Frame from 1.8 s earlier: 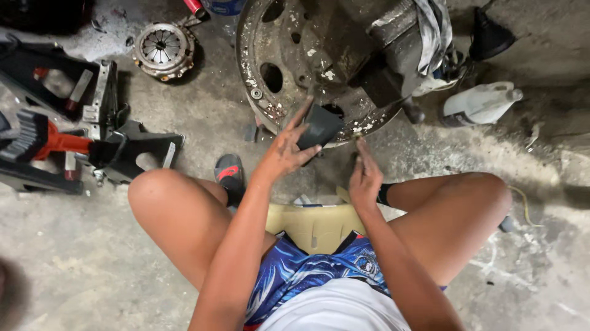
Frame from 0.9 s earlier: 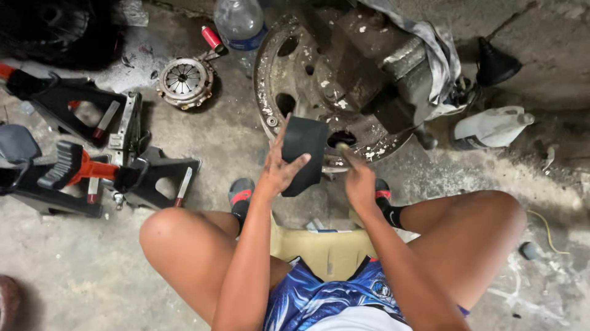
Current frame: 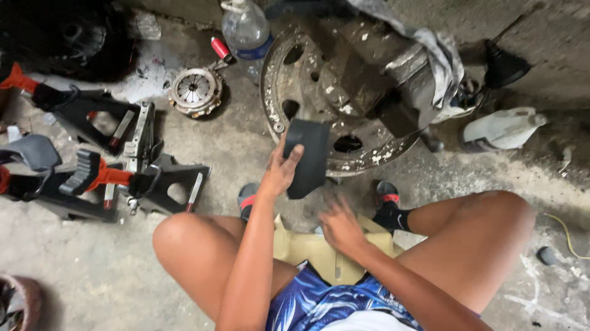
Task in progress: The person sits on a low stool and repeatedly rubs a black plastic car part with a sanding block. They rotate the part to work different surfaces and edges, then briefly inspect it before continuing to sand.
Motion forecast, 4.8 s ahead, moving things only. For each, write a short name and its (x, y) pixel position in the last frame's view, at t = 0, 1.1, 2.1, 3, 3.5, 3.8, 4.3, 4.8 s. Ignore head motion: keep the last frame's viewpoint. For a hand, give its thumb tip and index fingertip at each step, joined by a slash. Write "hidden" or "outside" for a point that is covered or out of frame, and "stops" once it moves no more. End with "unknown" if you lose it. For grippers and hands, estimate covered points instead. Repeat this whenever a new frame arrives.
black plastic car part: (308, 158) (288, 151) (311, 160) stops
small folded sandpaper piece: (330, 190) (359, 189) (328, 212) (362, 187) (333, 157) (326, 138) (322, 135) (326, 157)
left hand: (302, 148)/(296, 129) (259, 134)/(273, 128) (317, 159)/(293, 128) (320, 168)/(310, 140) (328, 170)/(320, 139) (327, 168)/(314, 135) (323, 172)/(314, 142) (325, 171)/(320, 142)
right hand: (330, 221)/(316, 207) (362, 188)/(357, 182) (328, 204)/(323, 194) (369, 171)/(361, 171) (336, 165)/(330, 154) (326, 141)/(320, 133) (321, 136)/(317, 129) (327, 160)/(315, 150)

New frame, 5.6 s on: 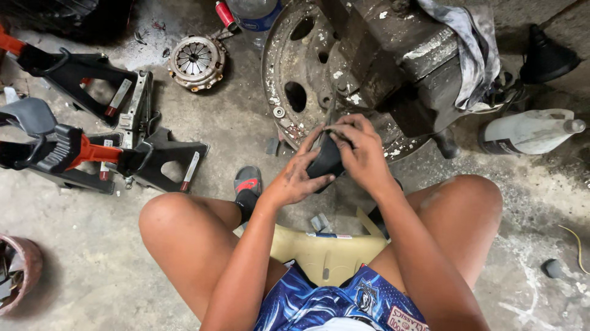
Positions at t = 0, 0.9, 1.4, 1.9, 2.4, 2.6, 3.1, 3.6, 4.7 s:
black plastic car part: (325, 158) (306, 147) (307, 144) (281, 134) (309, 148) (300, 143) (302, 143) (312, 145) (292, 140)
small folded sandpaper piece: (334, 133) (342, 118) (306, 133) (292, 175) (318, 112) (322, 129) (331, 168) (343, 119) (407, 78)
left hand: (332, 179)/(333, 147) (290, 130)/(291, 111) (292, 130)/(290, 108) (236, 118)/(259, 107) (292, 132)/(286, 116) (273, 121)/(276, 114) (274, 122)/(285, 112) (299, 128)/(300, 113) (245, 125)/(263, 114)
right hand: (335, 140)/(330, 129) (343, 122)/(340, 108) (312, 144)/(306, 129) (307, 188)/(286, 172) (317, 117)/(315, 104) (320, 148)/(309, 129) (337, 179)/(327, 160) (344, 121)/(361, 115) (405, 91)/(403, 88)

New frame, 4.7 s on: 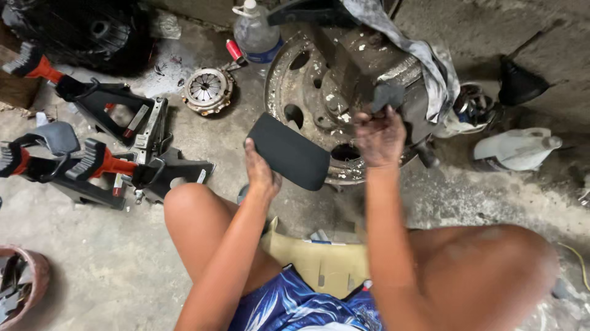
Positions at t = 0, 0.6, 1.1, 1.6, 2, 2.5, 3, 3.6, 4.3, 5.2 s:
black plastic car part: (289, 153) (286, 161) (287, 162) (285, 161) (275, 161) (276, 153) (278, 142) (277, 138) (280, 134) (332, 151)
small folded sandpaper piece: (386, 97) (379, 130) (324, 114) (317, 177) (331, 170) (328, 178) (322, 168) (310, 157) (349, 171) (375, 160)
left hand: (248, 139)/(264, 131) (247, 149)/(265, 141) (248, 140)/(268, 135) (245, 144)/(267, 138) (256, 150)/(248, 142) (256, 140)/(249, 131) (256, 128)/(251, 125) (258, 123)/(251, 121) (260, 120)/(252, 115) (321, 149)/(313, 143)
right hand: (385, 108)/(383, 106) (379, 136)/(376, 123) (328, 113)/(325, 104) (329, 192)/(309, 172) (333, 179)/(329, 162) (336, 175)/(335, 169) (329, 177)/(324, 157) (310, 167)/(313, 148) (348, 170)/(350, 157) (377, 169)/(374, 156)

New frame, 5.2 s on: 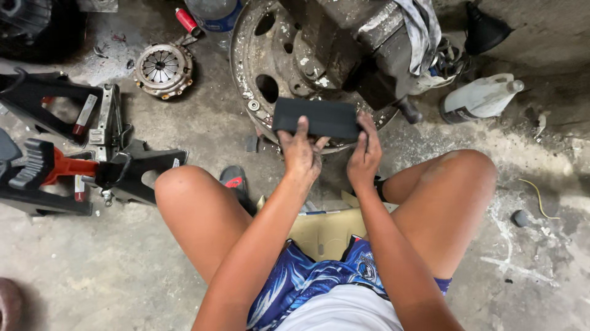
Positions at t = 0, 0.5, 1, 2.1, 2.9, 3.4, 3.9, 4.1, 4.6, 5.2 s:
black plastic car part: (315, 119) (322, 112) (320, 118) (326, 134) (321, 153) (327, 157) (314, 160) (316, 159) (305, 150) (311, 148)
small folded sandpaper piece: (360, 122) (359, 115) (350, 127) (302, 138) (353, 155) (293, 140) (369, 157) hidden hidden hidden
left hand: (304, 118)/(294, 113) (301, 149)/(300, 107) (301, 135)/(301, 99) (290, 132)/(287, 119) (297, 156)/(288, 137) (292, 159)/(288, 142) (286, 152)/(265, 128) (289, 152)/(284, 123) (276, 145)/(264, 123) (281, 145)/(274, 134)
right hand: (364, 131)/(359, 118) (362, 130)/(358, 117) (341, 141)/(348, 122) (307, 148)/(301, 131) (362, 166)/(354, 157) (297, 167)/(280, 151) (373, 150)/(369, 143) (357, 151)/(347, 142) (352, 135)/(347, 123) (356, 133)/(342, 129)

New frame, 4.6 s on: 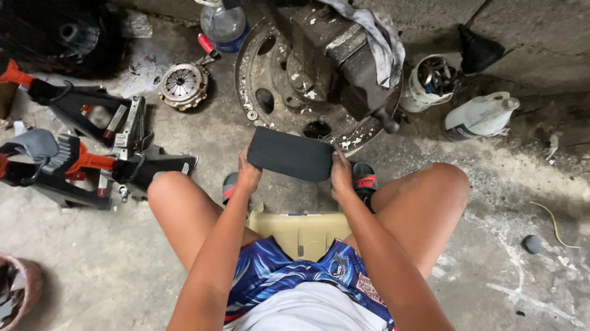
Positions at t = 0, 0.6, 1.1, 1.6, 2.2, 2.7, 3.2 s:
black plastic car part: (290, 154) (297, 154) (306, 162) (297, 160) (301, 154) (308, 150) (303, 143)
small folded sandpaper piece: hidden hidden hidden (332, 151) (343, 161) (286, 151) (303, 157)
left hand: (264, 149)/(255, 129) (269, 149)/(264, 139) (277, 161)/(262, 144) (272, 157)/(261, 144) (275, 155)/(268, 148) (274, 148)/(263, 135) (278, 151)/(262, 135)
right hand: (333, 142)/(331, 131) (337, 141)/(327, 137) (256, 161)/(252, 140) (327, 166)/(324, 146) (341, 162)/(340, 153) (278, 169)/(273, 147) (316, 174)/(301, 154)

